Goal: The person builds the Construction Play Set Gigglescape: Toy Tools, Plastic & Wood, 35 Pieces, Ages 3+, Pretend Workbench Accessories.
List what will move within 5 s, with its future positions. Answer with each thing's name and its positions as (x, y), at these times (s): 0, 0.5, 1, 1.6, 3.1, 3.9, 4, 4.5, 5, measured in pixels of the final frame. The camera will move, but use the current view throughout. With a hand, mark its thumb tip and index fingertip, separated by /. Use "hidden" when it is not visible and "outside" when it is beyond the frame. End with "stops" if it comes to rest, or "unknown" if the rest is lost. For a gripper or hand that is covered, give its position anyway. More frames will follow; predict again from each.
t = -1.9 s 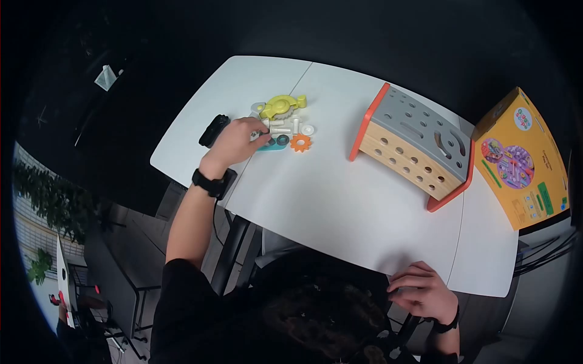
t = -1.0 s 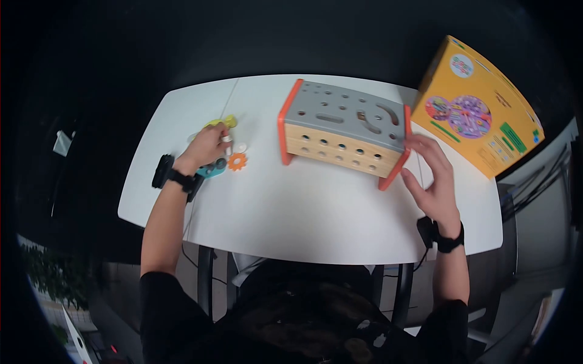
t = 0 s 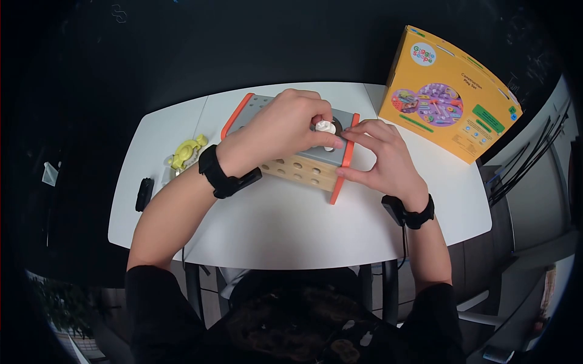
white toy screw: (325, 132) (330, 143) (335, 139) (332, 139) (330, 148) (330, 144) (329, 142) (328, 143) (333, 136)
left hand: (339, 144)/(323, 124) (339, 143)/(336, 127) (328, 134)/(333, 135) (327, 135)/(339, 132) (325, 133)/(327, 131) (330, 139)/(335, 136) (323, 139)/(333, 144) (326, 139)/(334, 139) (334, 139)/(327, 132)

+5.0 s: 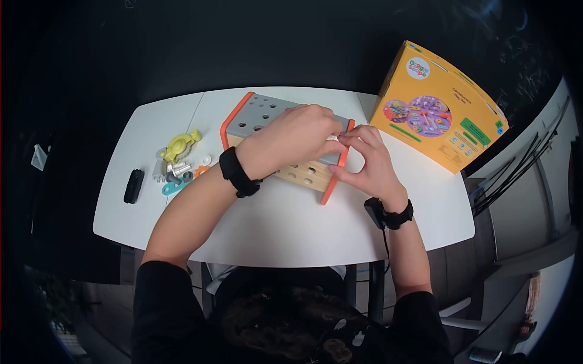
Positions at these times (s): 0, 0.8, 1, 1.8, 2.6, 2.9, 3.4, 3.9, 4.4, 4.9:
white toy screw: (332, 137) (331, 144) (330, 146) (328, 146) (326, 145) (330, 146) (331, 146) stops
left hand: (333, 140)/(327, 133) (336, 143)/(329, 134) (328, 144)/(329, 142) (324, 142)/(334, 143) (320, 146)/(322, 151) (328, 142)/(319, 139) (333, 134)/(336, 133) (320, 149)/(323, 150) (329, 146)/(324, 140) (323, 158)/(324, 147)

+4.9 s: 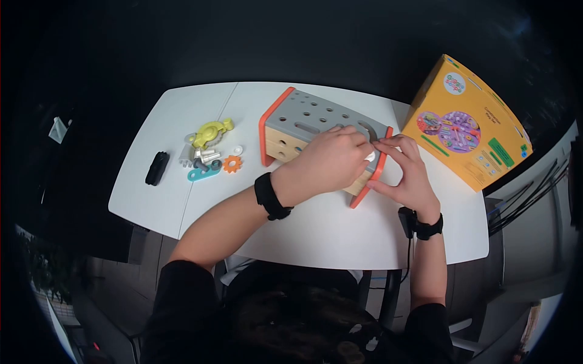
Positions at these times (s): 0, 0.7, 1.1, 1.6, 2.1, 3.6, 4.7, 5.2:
wooden toy workbench with orange ends: (323, 144) (321, 147) (321, 147) (321, 147) (321, 151) (333, 165) (338, 167) (326, 171)
white toy screw: (370, 156) (369, 153) (369, 153) (369, 153) (357, 166) (387, 166) (355, 113) (340, 121)
gray toy bolt: (200, 165) (198, 167) (197, 168) (202, 163) (273, 182) (356, 192) (358, 134) (328, 125)
left hand: (362, 162)/(364, 151) (196, 155)/(206, 147) (189, 167)/(194, 160) (196, 166)/(196, 154) (272, 191)/(266, 177) (273, 206)/(308, 172) (277, 197)/(300, 163) (271, 182)/(275, 148)
right hand: (371, 181)/(377, 145) (375, 181)/(379, 145) (373, 178)/(378, 145) (374, 183)/(379, 146) (353, 208)/(371, 162) (392, 194)/(391, 158) (406, 156)/(401, 140) (394, 136)/(388, 127)

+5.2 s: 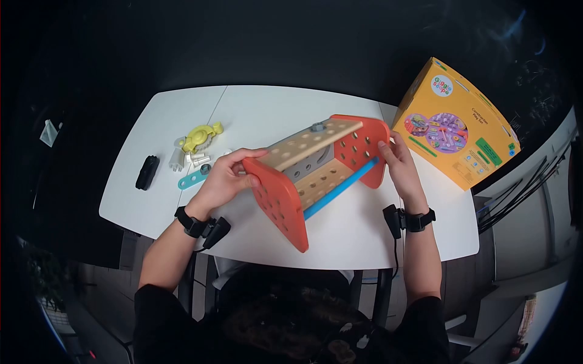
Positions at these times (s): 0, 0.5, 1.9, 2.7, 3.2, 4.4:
white toy screw: (330, 124) (318, 131) (313, 149) stops
gray toy bolt: (318, 128) (303, 133) (303, 159) stops
gray toy nut: hidden hidden (207, 168) (298, 116) hidden (309, 162)
left hand: (263, 185)/(266, 151) (258, 183)/(262, 169) (204, 170)/(211, 163) (297, 129)/(295, 116) (284, 142)/(278, 144) (297, 151)/(291, 154)
right hand: (382, 137)/(377, 130) (372, 122)/(367, 112) (355, 137)/(341, 122) (305, 122)/(304, 103) (353, 134)/(350, 128) (311, 155)/(315, 154)

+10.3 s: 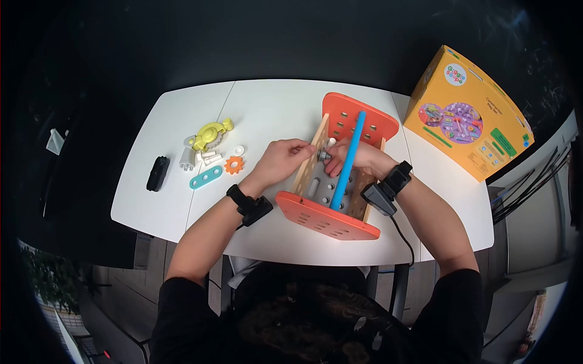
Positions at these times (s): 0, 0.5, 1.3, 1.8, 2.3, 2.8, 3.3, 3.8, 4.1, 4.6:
wooden toy workbench with orange ends: (335, 170) (335, 170) (335, 170) (335, 170) (335, 170) (335, 170) (335, 170) (329, 162) (325, 159) (328, 156)
white toy screw: (332, 142) (332, 142) (332, 142) (332, 142) (332, 142) (332, 142) (332, 142) (337, 138) (346, 144) hidden
gray toy bolt: (321, 155) (321, 154) (322, 155) (323, 155) (321, 154) (323, 155) (327, 155) (326, 147) (330, 143) (336, 137)
gray toy nut: (323, 156) (324, 154) (322, 154) (321, 154) (321, 153) (321, 154) (322, 154) (323, 144) (328, 139) (336, 134)
left hand: (313, 146)/(309, 146) (313, 146)/(309, 147) (314, 146)/(310, 146) (314, 146)/(309, 146) (314, 146)/(309, 146) (314, 146)/(310, 146) (299, 167)/(303, 157) (270, 176)/(272, 162) (254, 143)/(258, 146) (255, 119)/(271, 146)
right hand: (323, 149)/(325, 157) (323, 149)/(326, 153) (322, 145)/(327, 157) (322, 147)/(325, 155) (321, 149)/(326, 159) (323, 144)/(325, 163) (359, 145)/(358, 145) (398, 122)/(392, 112) (404, 131)/(397, 125) (396, 115)/(378, 131)

